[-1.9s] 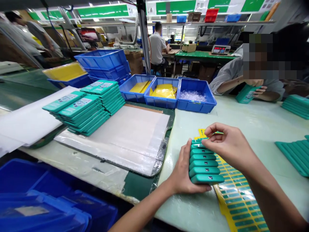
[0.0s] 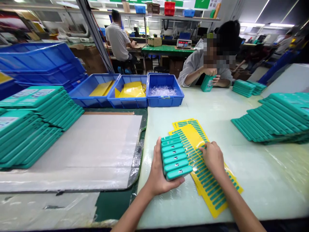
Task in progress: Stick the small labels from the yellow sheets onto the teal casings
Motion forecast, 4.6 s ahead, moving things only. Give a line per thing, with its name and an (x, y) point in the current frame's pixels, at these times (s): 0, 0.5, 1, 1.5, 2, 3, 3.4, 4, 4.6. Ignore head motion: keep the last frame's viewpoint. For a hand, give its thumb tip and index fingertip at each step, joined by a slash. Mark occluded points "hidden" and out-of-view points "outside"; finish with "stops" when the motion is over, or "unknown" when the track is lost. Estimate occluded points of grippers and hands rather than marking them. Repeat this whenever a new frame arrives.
yellow label sheet: (205, 164) (202, 163) (202, 164) (200, 163) stops
small teal label: hidden hidden hidden (200, 147) (195, 139) (173, 146) (185, 137) (173, 154) (174, 146)
left hand: (184, 180)/(159, 139) (185, 181)/(158, 139) (186, 182)/(158, 139) (186, 181)/(159, 139) (187, 184)/(159, 140) (189, 187)/(159, 141) (190, 187)/(159, 140) stops
right hand: (202, 147)/(204, 148) (202, 144)/(203, 148) (201, 144)/(202, 148) (200, 145)/(201, 149) (199, 137)/(204, 142) (175, 143)/(177, 145) (186, 137)/(192, 131) (176, 151)/(178, 146) (176, 144)/(182, 142)

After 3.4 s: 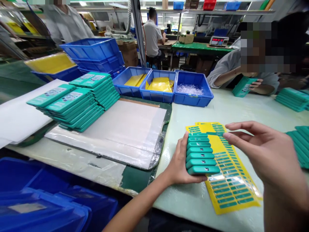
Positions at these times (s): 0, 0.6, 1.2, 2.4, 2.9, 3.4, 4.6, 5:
yellow label sheet: (226, 164) (226, 164) (226, 164) (220, 164) stops
small teal label: (216, 134) (200, 148) (199, 142) hidden hidden hidden hidden hidden
left hand: (208, 185)/(185, 133) (208, 184)/(185, 132) (208, 183)/(185, 133) (206, 177)/(185, 131) unknown
right hand: (219, 133)/(225, 130) (205, 146)/(206, 142) (202, 140)/(209, 140) (219, 150)/(220, 152) (219, 150)/(221, 152) (217, 151)/(221, 153) stops

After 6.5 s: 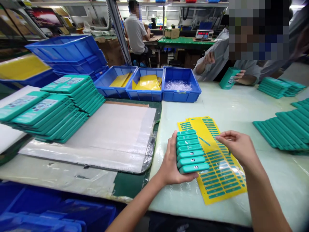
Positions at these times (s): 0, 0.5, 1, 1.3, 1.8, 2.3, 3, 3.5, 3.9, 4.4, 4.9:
small teal label: (204, 141) (203, 141) (204, 139) (205, 144) (189, 154) (189, 153) hidden hidden hidden hidden hidden
small teal label: hidden hidden hidden hidden hidden hidden (206, 153) (193, 161) (192, 161) (192, 162) hidden
right hand: (214, 138)/(216, 140) (209, 145)/(206, 143) (208, 141)/(207, 144) (207, 144)/(207, 140) (188, 150)/(195, 151) (191, 149)/(199, 148) (209, 149)/(213, 148) (196, 157)/(200, 152) (196, 156)/(201, 159) (194, 157)/(202, 156) (229, 143)/(234, 142)

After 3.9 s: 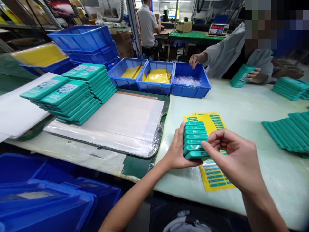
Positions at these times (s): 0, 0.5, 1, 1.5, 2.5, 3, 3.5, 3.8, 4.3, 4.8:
small teal label: hidden hidden hidden (223, 145) (203, 153) (198, 154) (201, 154) (202, 155) (198, 155) (199, 152)
right hand: (203, 142)/(207, 145) (201, 144)/(208, 144) (236, 136)/(241, 136) (222, 145)/(221, 144) (210, 147)/(216, 147) (202, 149)/(207, 148) (203, 144)/(211, 142) (205, 146)/(207, 148) (196, 147)/(203, 149) (205, 142)/(206, 151)

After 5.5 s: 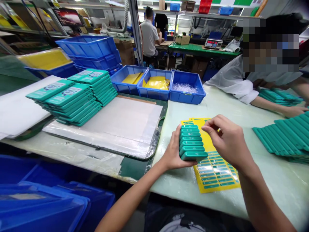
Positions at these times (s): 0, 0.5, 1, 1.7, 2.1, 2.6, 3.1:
left hand: (197, 167)/(179, 125) (197, 167)/(178, 125) (196, 167)/(178, 125) (197, 168)/(178, 126) (197, 168)/(177, 125) (195, 169)/(177, 126) (190, 170)/(172, 128)
right hand: (200, 129)/(201, 135) (205, 122)/(207, 127) (201, 124)/(203, 129) (186, 127)/(187, 130) (200, 116)/(201, 120) (190, 121)/(192, 126) (188, 79)/(191, 80)

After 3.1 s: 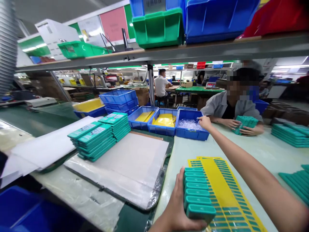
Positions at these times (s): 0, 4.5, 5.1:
left hand: outside/(180, 169) (185, 195)/(180, 197) (97, 157)/(89, 157)

